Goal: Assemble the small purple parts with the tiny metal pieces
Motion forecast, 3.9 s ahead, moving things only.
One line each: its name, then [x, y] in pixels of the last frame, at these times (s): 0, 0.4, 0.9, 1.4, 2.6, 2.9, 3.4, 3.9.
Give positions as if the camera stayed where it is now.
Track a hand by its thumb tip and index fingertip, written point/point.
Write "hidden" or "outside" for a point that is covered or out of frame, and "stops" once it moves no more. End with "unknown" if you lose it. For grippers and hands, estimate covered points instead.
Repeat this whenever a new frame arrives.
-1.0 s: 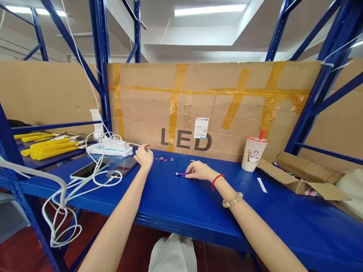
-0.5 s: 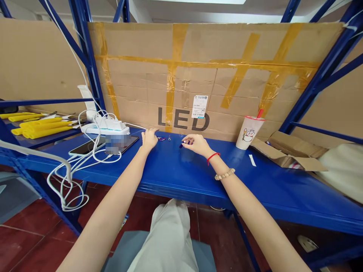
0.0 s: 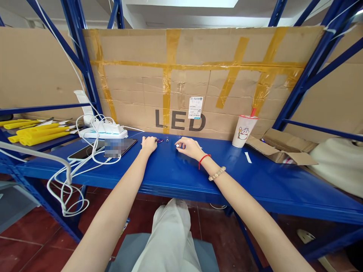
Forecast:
purple metal tube: [180, 146] [178, 145] [176, 148] [175, 148] stops
purple pen-like barrel with silver tip: [159, 141] [159, 141] [177, 138] [179, 139] [182, 143] [187, 143] stops
left hand: [156, 142]/[159, 143] [161, 143]/[161, 143] [177, 135]/[179, 135] [180, 139]/[179, 138] [179, 143]/[177, 143] [177, 140]/[174, 142] [178, 146]/[178, 147] [178, 147]/[179, 148]
right hand: [178, 148]/[176, 146] [177, 145]/[177, 143] [175, 144]/[179, 143] [175, 144]/[180, 145] [177, 146]/[179, 146] [183, 140]/[183, 147] [185, 154]/[195, 158] [179, 154]/[188, 158]

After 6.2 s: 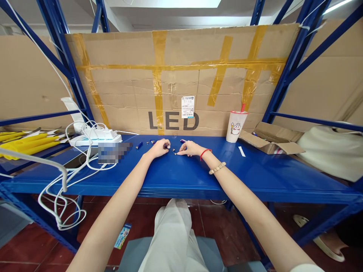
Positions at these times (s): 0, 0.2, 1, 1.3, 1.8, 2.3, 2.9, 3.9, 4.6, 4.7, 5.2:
left hand: [166, 149]/[170, 148] [165, 148]/[170, 151] [170, 146]/[172, 146] [174, 149]/[173, 148] [176, 147]/[171, 150] [175, 145]/[172, 150] [167, 144]/[171, 144] stops
right hand: [176, 155]/[179, 154] [176, 155]/[179, 152] [176, 154]/[180, 153] [175, 152]/[179, 151] [172, 141]/[173, 143] [172, 143]/[173, 144] [171, 154]/[173, 151] stops

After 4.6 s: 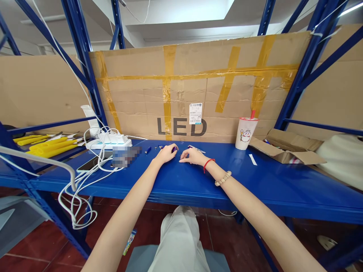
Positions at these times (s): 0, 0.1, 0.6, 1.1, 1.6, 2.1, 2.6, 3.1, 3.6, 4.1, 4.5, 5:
left hand: [176, 151]/[178, 150] [176, 151]/[179, 150] [176, 151]/[179, 151] [181, 152]/[183, 152] [183, 155]/[183, 154] [182, 153]/[182, 154] stops
right hand: [179, 162]/[181, 160] [179, 162]/[182, 160] [180, 160]/[180, 160] [184, 151]/[183, 152] [181, 149]/[181, 150] [181, 148]/[180, 149] [182, 156]/[179, 155] stops

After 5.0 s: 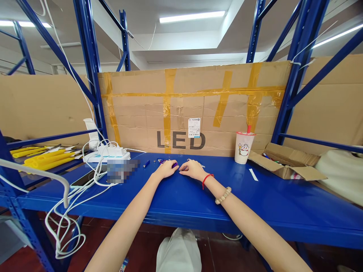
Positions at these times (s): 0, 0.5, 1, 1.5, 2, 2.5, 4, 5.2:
left hand: [178, 166]/[178, 168] [178, 166]/[178, 168] [178, 166]/[177, 168] [178, 166]/[177, 168] [178, 166]/[177, 168] [178, 166]/[178, 168] [184, 166]/[184, 167] [182, 164]/[185, 165]
right hand: [181, 172]/[180, 171] [181, 172]/[180, 172] [181, 172]/[180, 172] [181, 172]/[179, 172] [181, 172]/[180, 172] [181, 172]/[179, 172] [182, 159]/[181, 162] [179, 162]/[184, 167]

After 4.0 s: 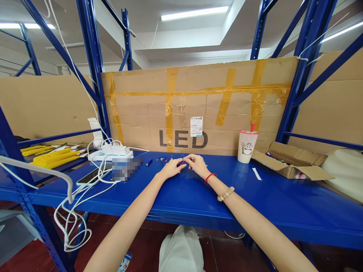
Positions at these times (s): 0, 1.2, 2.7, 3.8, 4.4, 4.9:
right hand: [184, 158]/[184, 160] [181, 161]/[186, 166] [184, 162]/[185, 161] [187, 163]/[188, 163] [186, 165]/[188, 164] [186, 162]/[188, 164]

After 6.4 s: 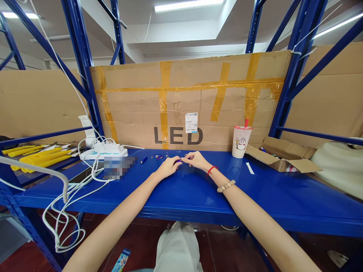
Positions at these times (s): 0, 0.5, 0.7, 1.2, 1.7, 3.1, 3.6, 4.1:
left hand: [182, 162]/[182, 165] [180, 157]/[182, 156] [180, 156]/[182, 156] [182, 157]/[185, 158] [182, 159]/[185, 159] [181, 159]/[183, 162] stops

